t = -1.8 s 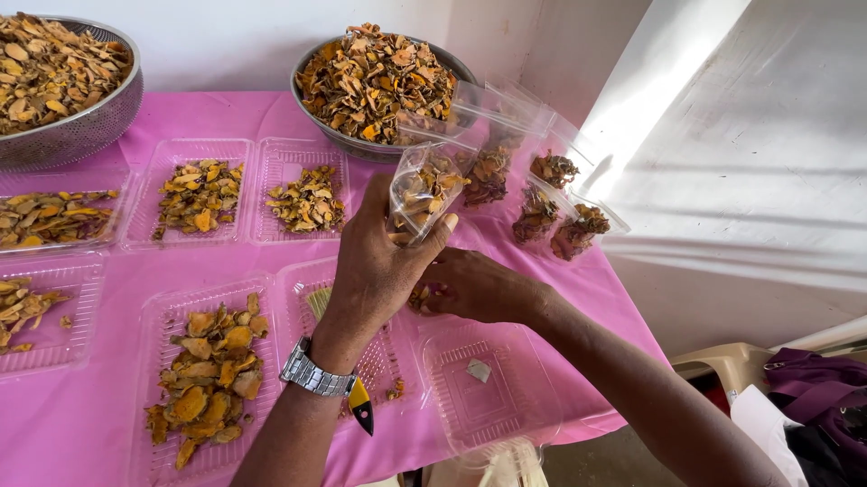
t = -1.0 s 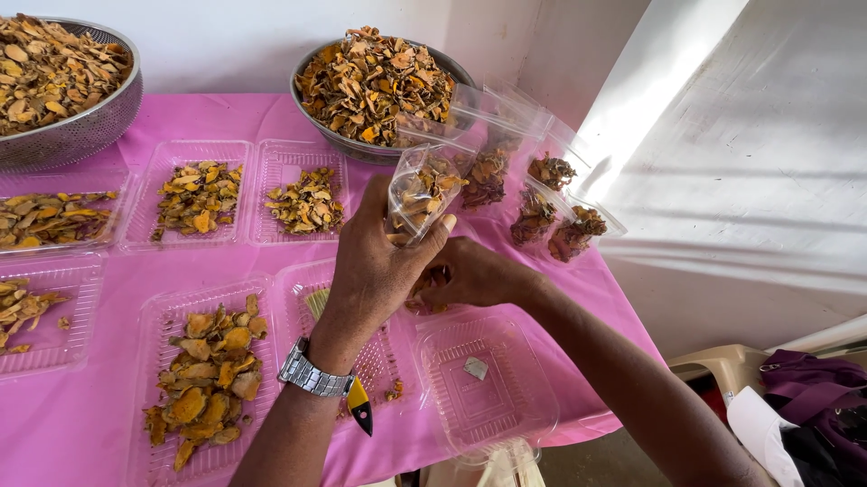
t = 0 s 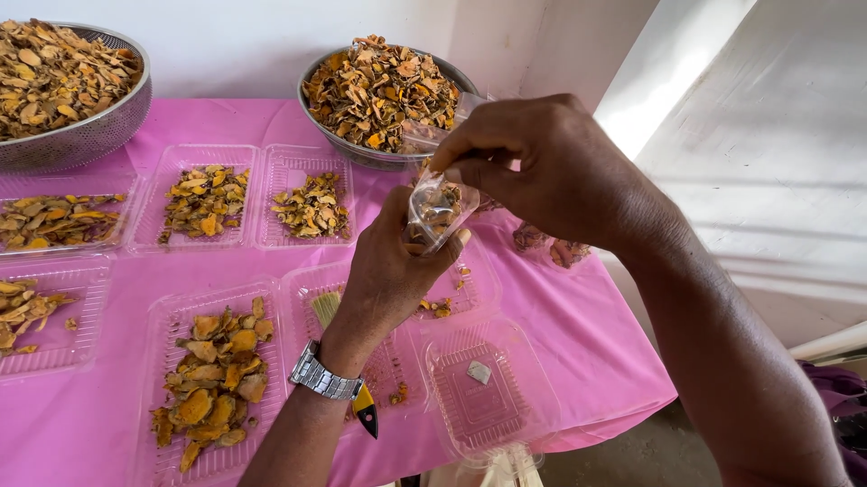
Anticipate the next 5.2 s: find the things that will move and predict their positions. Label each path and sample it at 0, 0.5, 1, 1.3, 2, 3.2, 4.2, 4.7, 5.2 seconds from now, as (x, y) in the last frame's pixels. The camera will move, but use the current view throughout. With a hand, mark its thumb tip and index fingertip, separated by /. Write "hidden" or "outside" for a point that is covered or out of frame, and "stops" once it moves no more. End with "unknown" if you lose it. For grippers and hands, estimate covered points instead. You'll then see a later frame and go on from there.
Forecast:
small handful of dried turmeric pieces: (435, 307) (435, 307) (435, 307) (435, 307) (435, 307) (435, 307) (442, 290) (480, 144) hidden
left hand: (464, 238)/(435, 214) (460, 226)/(421, 193) (462, 225)/(425, 196) (462, 225)/(424, 198) (465, 222)/(426, 196) (465, 229)/(437, 201) (469, 224)/(430, 202) (471, 231)/(439, 206) (467, 231)/(437, 203)
right hand: (452, 166)/(436, 163) (455, 265)/(459, 265) (439, 270)/(448, 267) (433, 268)/(442, 264) (414, 255)/(425, 247) (448, 297)/(456, 278) (427, 296)/(454, 298) (487, 169)/(490, 158) (500, 180)/(502, 173)

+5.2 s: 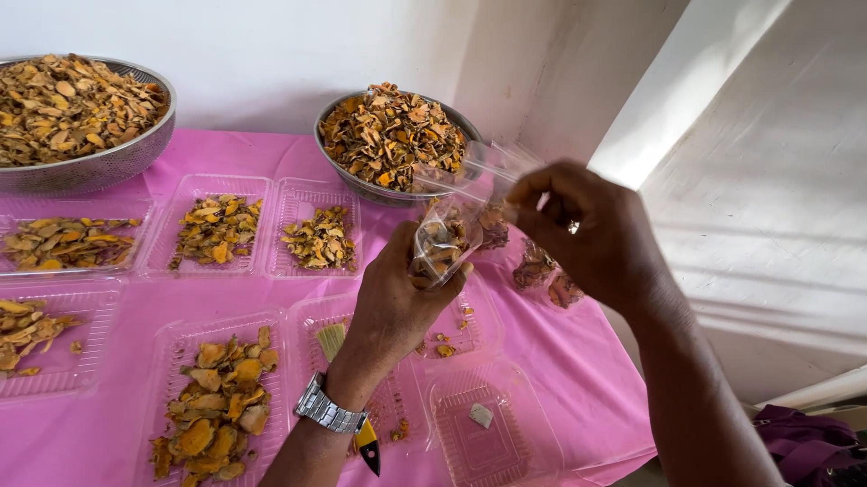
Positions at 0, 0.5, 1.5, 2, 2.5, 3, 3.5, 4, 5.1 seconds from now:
right hand: (504, 224)/(506, 217) (449, 347)/(444, 327) (509, 224)/(504, 217) (489, 200)/(483, 195) (473, 314)/(484, 312) (454, 310)/(471, 314) (462, 320)/(476, 326) (461, 320)/(476, 320) (469, 323)/(464, 312)

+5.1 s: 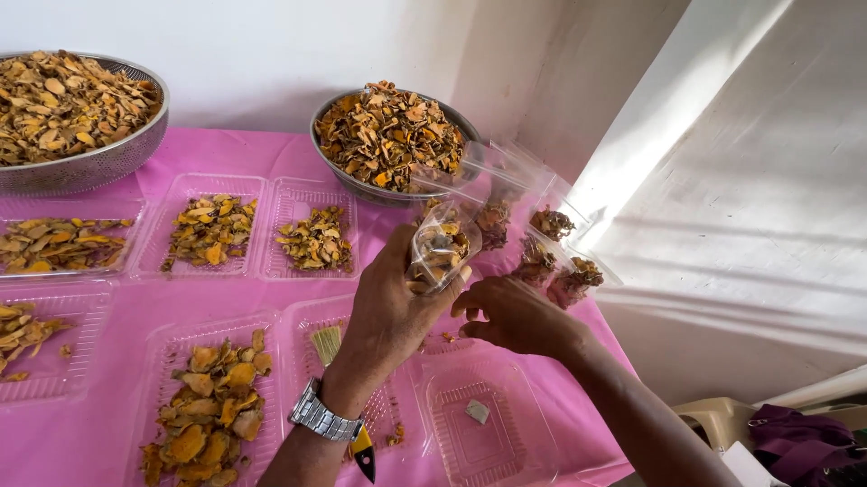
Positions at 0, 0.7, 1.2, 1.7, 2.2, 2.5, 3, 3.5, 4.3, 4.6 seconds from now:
clear zip bag of dried turmeric slices: (442, 250) (441, 249) (440, 246) (441, 247) (445, 249) (444, 248) (444, 250) (447, 254) (422, 241) (421, 236)
left hand: (475, 273)/(441, 249) (473, 274)/(437, 246) (474, 266)/(439, 238) (472, 269)/(438, 239) (475, 272)/(444, 241) (474, 272)/(442, 241) (477, 273)/(441, 243) (479, 280)/(447, 254) (464, 271)/(450, 231) (459, 261)/(431, 203)
right hand: (466, 328)/(461, 317) (440, 327)/(465, 326) (440, 325)/(455, 321) (471, 331)/(479, 328) (478, 340)/(484, 338) (452, 331)/(458, 330) (453, 336)/(455, 334) (503, 246)/(497, 232) (524, 194)/(517, 198) (441, 343)/(432, 330)

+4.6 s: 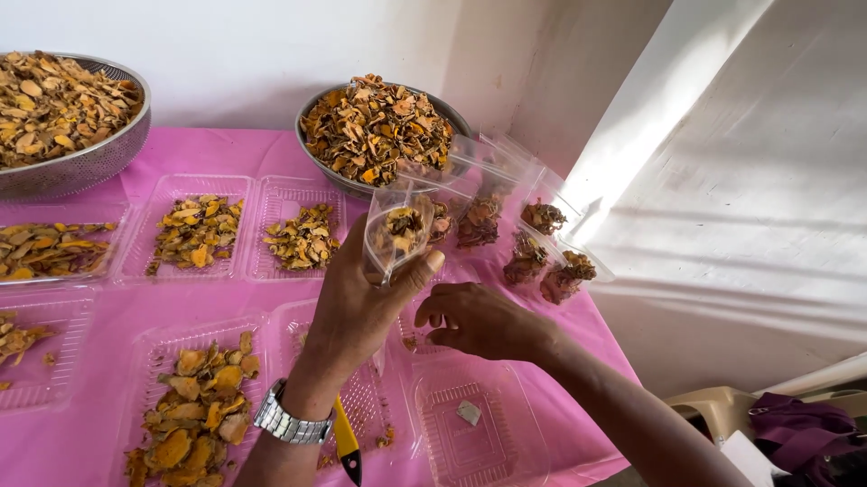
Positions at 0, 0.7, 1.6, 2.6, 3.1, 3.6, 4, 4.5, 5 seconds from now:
clear zip bag of dried turmeric slices: (398, 234) (410, 238) (412, 239) (417, 326) (413, 335) (436, 325) (515, 389) (543, 455) (523, 476)
left hand: (436, 259)/(410, 199) (446, 262)/(423, 210) (447, 270)/(432, 213) (436, 338)/(479, 278) (434, 350)/(478, 290) (455, 341)/(474, 310) outside/(570, 322) outside outside
right hand: (429, 340)/(421, 328) (407, 342)/(403, 342) (457, 247)/(456, 246) (460, 352)/(431, 326) (440, 382)/(411, 340) (467, 321)/(443, 310) (564, 282)/(550, 296) (671, 339)/(639, 393) (618, 354)/(603, 405)

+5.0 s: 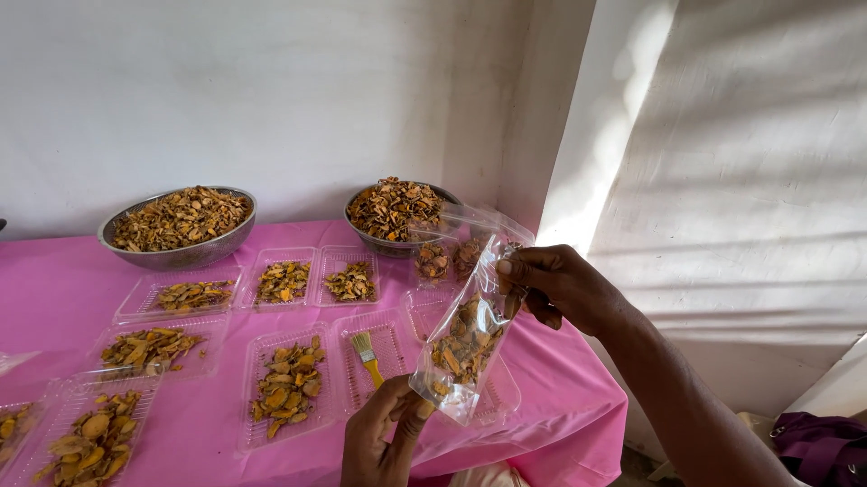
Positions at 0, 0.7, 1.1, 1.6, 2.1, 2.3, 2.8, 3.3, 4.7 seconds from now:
clear zip bag of dried turmeric slices: (467, 334) (463, 347) (468, 363) (474, 373) (478, 374) (476, 372) (476, 373) (475, 369) (471, 382)
left hand: (428, 403)/(434, 383) (426, 411)/(424, 392) (435, 425)/(441, 400) (454, 444)/(448, 407) (456, 438)/(449, 402) (452, 431)/(451, 399) (449, 424)/(452, 397) (439, 418)/(451, 392) (405, 412)/(414, 410)
right hand: (501, 267)/(504, 298) (501, 286)/(505, 315) (497, 293)/(503, 324) (499, 301)/(502, 332) (501, 305)/(501, 336) (498, 306)/(497, 335) (501, 307)/(501, 335) (503, 308)/(505, 335) (550, 361)/(535, 365)

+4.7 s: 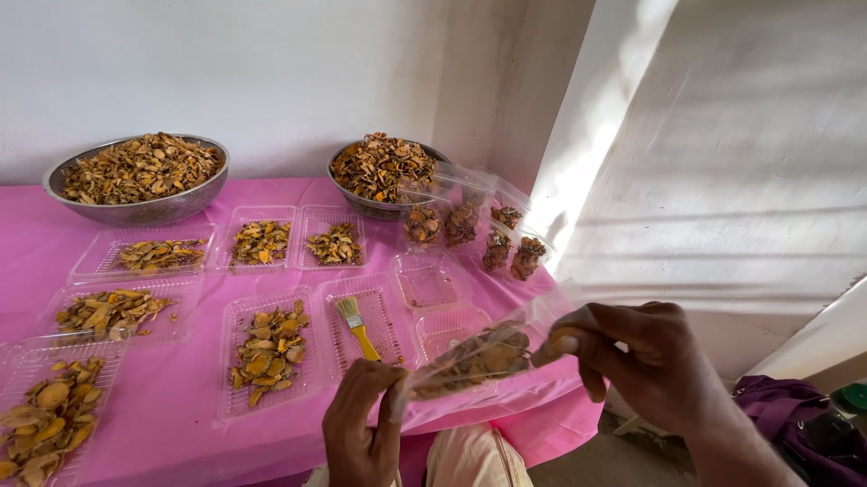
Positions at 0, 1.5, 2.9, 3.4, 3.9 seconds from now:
clear zip bag of dried turmeric slices: (477, 357) (450, 366) (428, 415) (468, 413) (432, 440)
left hand: (403, 387)/(412, 384) (406, 395)/(403, 404) (373, 453)/(372, 455) unknown
right hand: (566, 338)/(548, 341) (499, 346)/(492, 322) (502, 379)/(507, 379) (500, 380)/(504, 380) (477, 402)/(476, 397)

